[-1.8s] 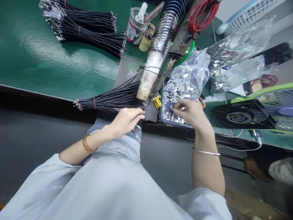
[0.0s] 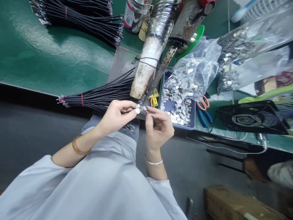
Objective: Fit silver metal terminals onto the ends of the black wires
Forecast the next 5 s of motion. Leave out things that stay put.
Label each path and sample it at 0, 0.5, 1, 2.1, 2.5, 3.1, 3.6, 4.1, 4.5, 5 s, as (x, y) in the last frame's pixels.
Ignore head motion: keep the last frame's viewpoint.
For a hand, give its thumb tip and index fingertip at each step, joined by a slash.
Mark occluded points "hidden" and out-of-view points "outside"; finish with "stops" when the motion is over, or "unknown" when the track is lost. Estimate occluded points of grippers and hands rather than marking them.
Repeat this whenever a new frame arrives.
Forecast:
left hand: (140, 111)/(140, 116) (140, 107)/(141, 111) (140, 110)/(141, 114) (140, 111)/(140, 112) (140, 110)/(141, 111) (140, 111)/(141, 112) (140, 113)/(141, 115) (140, 110)/(139, 110) stops
right hand: (148, 114)/(148, 116) (145, 110)/(142, 115) (146, 112)/(144, 116) (145, 111)/(145, 115) (143, 109)/(142, 113) (144, 110)/(144, 115) (145, 112)/(144, 117) (145, 109)/(144, 115) stops

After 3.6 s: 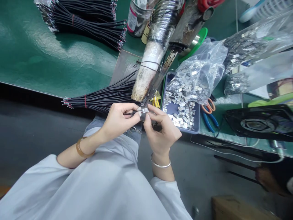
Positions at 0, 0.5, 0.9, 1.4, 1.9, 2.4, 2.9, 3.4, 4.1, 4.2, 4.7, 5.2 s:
yellow clip with cleaning sponge: (156, 99) (156, 99) (156, 99) (156, 99) (156, 99) (156, 99) (156, 99) (156, 99) (156, 100) (156, 101) (150, 113) (149, 112)
silver metal terminal: (145, 111) (146, 108) (146, 109) (145, 109) (144, 110) (144, 110) (144, 110) (143, 113) (142, 115) (141, 119) hidden hidden
left hand: (141, 115)/(142, 117) (141, 112)/(140, 113) (139, 112)/(140, 114) (141, 112)/(139, 114) (140, 113)/(138, 116) (141, 112)/(139, 116) (140, 113)/(138, 116) (141, 114)/(138, 117) (134, 117)/(133, 122) (132, 118)/(131, 122) (130, 123)/(128, 127) (130, 125)/(128, 127)
right hand: (146, 115)/(145, 119) (146, 112)/(145, 118) (146, 111)/(145, 116) (146, 112)/(144, 117) (146, 114)/(145, 117) (145, 114)/(144, 117) (145, 113)/(144, 117) (145, 117)/(145, 121) (152, 102)/(157, 108) (152, 104)/(158, 110) (147, 117)/(155, 129) (147, 117)/(155, 127)

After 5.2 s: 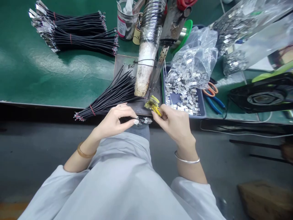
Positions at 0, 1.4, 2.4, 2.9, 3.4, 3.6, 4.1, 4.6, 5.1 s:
yellow clip with cleaning sponge: (154, 106) (157, 94) stops
silver metal terminal: hidden (149, 103) (149, 109) (150, 108) (150, 104) (150, 106) (148, 110) (145, 115) (150, 107)
left hand: (138, 120)/(136, 123) (146, 105)/(148, 108) (144, 111)/(147, 113) (145, 109)/(147, 113) (145, 105)/(148, 108) (146, 106)/(149, 109) (145, 111)/(143, 119) (143, 115)/(144, 122) (144, 109)/(146, 113)
right hand: (153, 111)/(162, 118) (151, 107)/(151, 109) (154, 108)/(155, 110) (152, 110)/(153, 111) (151, 106)/(151, 109) (150, 110)/(152, 114) (151, 109)/(152, 112) (147, 114)/(151, 119) (150, 109)/(150, 113)

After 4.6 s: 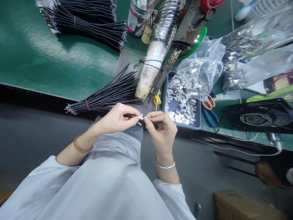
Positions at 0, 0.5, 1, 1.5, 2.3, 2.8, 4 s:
bundle of black wires with red band: (105, 97) (105, 98) (107, 97) (107, 96) (107, 97) (102, 99) (110, 93)
silver metal terminal: (142, 117) (148, 110) (147, 107) (147, 107) (145, 117) (147, 112) (147, 112)
thin solder wire: (157, 104) hidden hidden hidden (192, 102) hidden hidden
left hand: (140, 118)/(140, 125) (143, 112)/(144, 116) (144, 107)/(145, 113) (142, 108)/(144, 114) (140, 118)/(137, 121) (133, 101)/(133, 99) (137, 105)/(133, 109)
right hand: (145, 117)/(148, 123) (148, 112)/(148, 117) (149, 108)/(149, 114) (150, 109)/(150, 116) (210, 124)/(218, 121) (179, 98)/(180, 103) (177, 103)/(174, 105)

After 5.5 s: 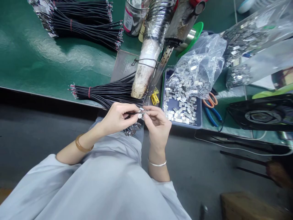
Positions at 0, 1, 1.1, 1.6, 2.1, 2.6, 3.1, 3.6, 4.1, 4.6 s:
silver metal terminal: (142, 111) (145, 113) (148, 110) (147, 107) (148, 104) (148, 106) (145, 105) (145, 106) (145, 105) (146, 112)
thin solder wire: (149, 101) (155, 100) (155, 100) (156, 98) (157, 96) (155, 97) (154, 95) (157, 94) (155, 96) (154, 98)
left hand: (138, 115)/(140, 117) (139, 115)/(140, 117) (140, 114)/(140, 118) (139, 110)/(140, 114) (141, 106)/(143, 111) (139, 109)/(142, 112) (140, 108)/(142, 112) (139, 110)/(139, 114) (139, 108)/(141, 112) (140, 112)/(140, 115)
right hand: (143, 114)/(142, 115) (151, 118)/(149, 120) (153, 114)/(153, 118) (147, 113)/(145, 118) (146, 109)/(145, 114) (147, 113)/(145, 117) (146, 110)/(145, 112) (146, 110)/(145, 115) (145, 111)/(144, 114) (149, 111)/(150, 116)

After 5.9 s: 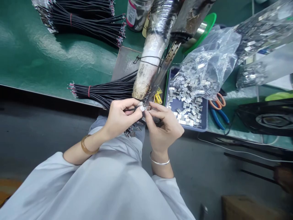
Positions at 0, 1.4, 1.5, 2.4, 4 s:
silver metal terminal: (147, 108) (141, 114) (141, 115) (147, 108) (144, 120)
left hand: (142, 108)/(143, 111) (136, 114)/(136, 121) (137, 117)/(139, 120) (141, 109)/(143, 113) (137, 120)/(135, 124)
right hand: (146, 111)/(146, 115) (141, 116)/(138, 116) (143, 115)/(142, 119) (147, 111)/(146, 113) unknown

